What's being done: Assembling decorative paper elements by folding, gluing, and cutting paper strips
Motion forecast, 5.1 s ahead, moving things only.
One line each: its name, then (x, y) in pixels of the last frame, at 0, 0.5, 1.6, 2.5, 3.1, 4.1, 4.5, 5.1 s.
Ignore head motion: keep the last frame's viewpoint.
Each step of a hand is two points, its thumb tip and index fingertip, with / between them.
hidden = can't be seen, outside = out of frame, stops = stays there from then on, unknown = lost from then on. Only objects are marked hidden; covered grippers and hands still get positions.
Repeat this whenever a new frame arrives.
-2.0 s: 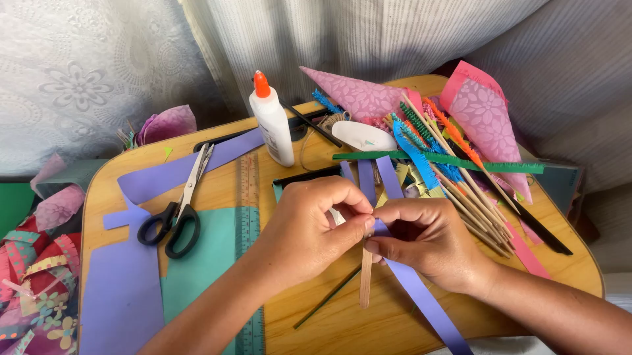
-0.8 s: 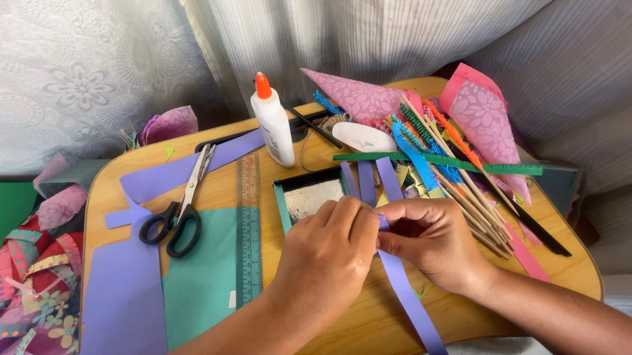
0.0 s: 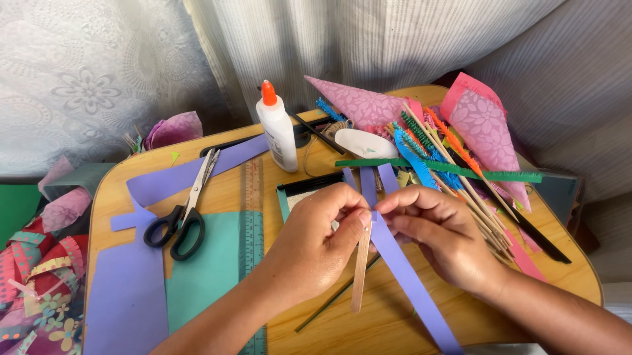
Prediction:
long purple paper strip: (410, 284) (418, 288) (396, 297) (374, 282) (356, 285) stops
wooden craft stick: (361, 264) (367, 266) (349, 296) (373, 216) (376, 223) stops
left hand: (365, 212)/(367, 225) (375, 218)/(375, 231) (370, 227)/(360, 239) (370, 219)/(376, 202) (371, 225)/(378, 205) (368, 230)/(389, 217) (365, 223)/(393, 212) (368, 228)/(392, 214)
right hand: (395, 222)/(379, 211) (387, 221)/(384, 212) (390, 229)/(380, 220) (395, 210)/(392, 193) (407, 205)/(398, 208) (401, 221)/(398, 208) (405, 207)/(396, 180) (398, 223)/(397, 200)

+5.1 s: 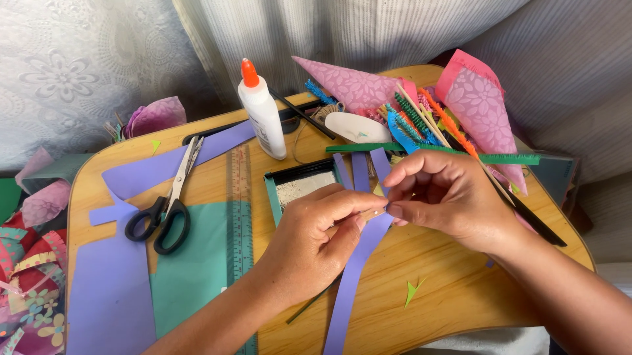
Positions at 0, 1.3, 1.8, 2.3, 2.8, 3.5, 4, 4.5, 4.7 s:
long purple paper strip: (350, 280) (363, 294) (360, 294) (372, 290) (364, 273) (350, 280) (348, 286) (344, 284) (342, 283)
wooden craft stick: (369, 215) hidden hidden hidden (360, 197) (359, 199) (360, 204) (361, 210) hidden
left hand: (359, 218)/(384, 203) (363, 222)/(361, 233) (363, 225)/(366, 236) (366, 216)/(370, 227) (362, 213)/(386, 189) (357, 198)/(352, 210) (366, 203)/(352, 217) (348, 206)/(337, 231) (339, 205)/(337, 226)
right hand: (391, 212)/(390, 188) (380, 228)/(363, 204) (379, 231)/(371, 203) (378, 223)/(375, 192) (403, 180)/(395, 168) (383, 193)/(377, 186) (381, 204)/(373, 197) (377, 215)/(369, 204) (369, 225)/(368, 204)

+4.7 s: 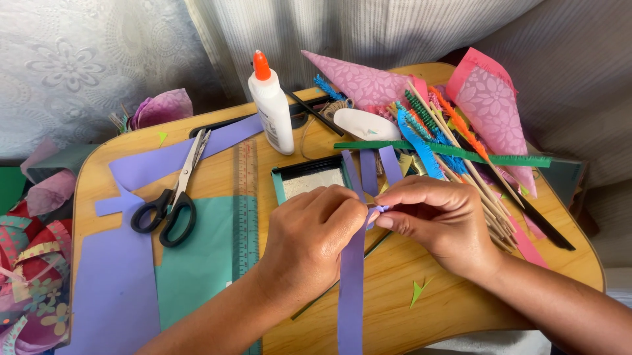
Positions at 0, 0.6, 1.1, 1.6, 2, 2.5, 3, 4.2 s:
long purple paper strip: (351, 282) (353, 283) (350, 283) (352, 281) (352, 282) (345, 278) (344, 278) (335, 280)
left hand: (349, 203)/(348, 224) (359, 199)/(354, 221) (356, 203)/(360, 221) (349, 204)/(355, 219) (356, 205)/(358, 222) (371, 208)/(362, 221) (364, 208)/(366, 217) (356, 201)/(356, 212)
right hand: (378, 224)/(377, 203) (391, 215)/(379, 204) (387, 218)/(381, 209) (380, 231)/(378, 212) (376, 223)/(380, 213) (379, 218)/(381, 211) (381, 231)/(384, 218) (383, 224)/(377, 203)

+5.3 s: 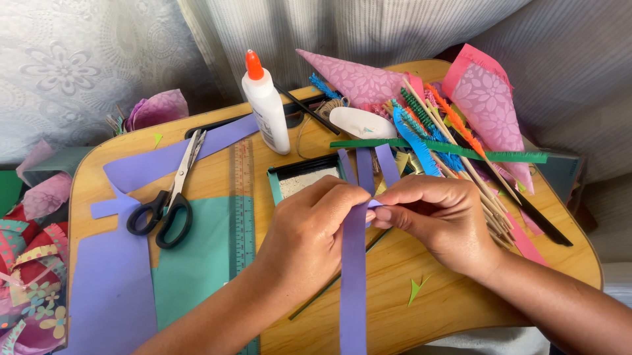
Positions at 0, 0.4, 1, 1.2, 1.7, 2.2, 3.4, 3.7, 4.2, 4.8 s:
long purple paper strip: (353, 274) (358, 275) (356, 279) (357, 275) (360, 279) (346, 272) (339, 273) (338, 270) (322, 270) (320, 300)
left hand: (376, 210)/(366, 207) (368, 202)/(357, 213) (355, 200)/(354, 218) (358, 201)/(352, 221) (381, 212)/(356, 224) (366, 201)/(364, 212) (365, 203)/(361, 221) (361, 205)/(359, 222) (365, 200)/(360, 214) (372, 224)/(371, 220)
right hand: (378, 217)/(374, 206) (385, 207)/(372, 207) (383, 207)/(371, 204) (384, 210)/(368, 205) (376, 219)/(374, 209) (380, 215)/(379, 208) (381, 220)/(387, 205) (379, 219)/(383, 212) (377, 215)/(380, 210) (387, 217)/(380, 207)

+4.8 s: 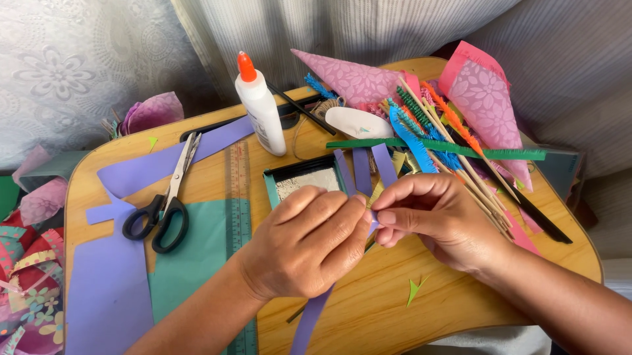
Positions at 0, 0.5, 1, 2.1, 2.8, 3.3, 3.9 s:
long purple paper strip: (316, 304) (318, 287) (323, 282) (342, 277) (330, 283) (330, 268) (328, 261)
left hand: (367, 227)/(365, 224) (354, 204)/(349, 228) (361, 205)/(350, 222) (348, 207)/(352, 222) (364, 209)/(354, 228) (361, 209)/(346, 223) (357, 203)/(352, 216)
right hand: (383, 219)/(376, 209) (389, 209)/(383, 196) (385, 216)/(378, 204) (374, 218)/(376, 213) (387, 218)/(382, 207) (385, 216)/(371, 206) (374, 222)/(365, 205)

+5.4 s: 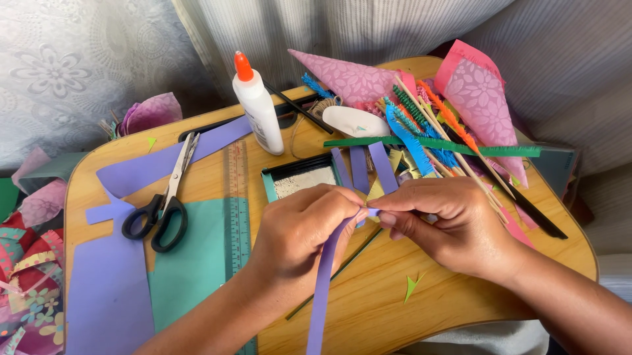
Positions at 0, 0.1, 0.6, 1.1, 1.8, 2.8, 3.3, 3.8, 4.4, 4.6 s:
long purple paper strip: (325, 266) (323, 266) (335, 272) (335, 282) (328, 255) (347, 287) (337, 268) (323, 237) (336, 285) (335, 264)
left hand: (360, 207)/(354, 218) (360, 205)/(352, 219) (364, 215)/(348, 226) (366, 215)/(350, 230) (358, 207)/(348, 214) (370, 216)/(350, 243) (362, 212)/(356, 219) (363, 213)/(356, 222) (369, 226)/(356, 232) (363, 216)/(357, 221)

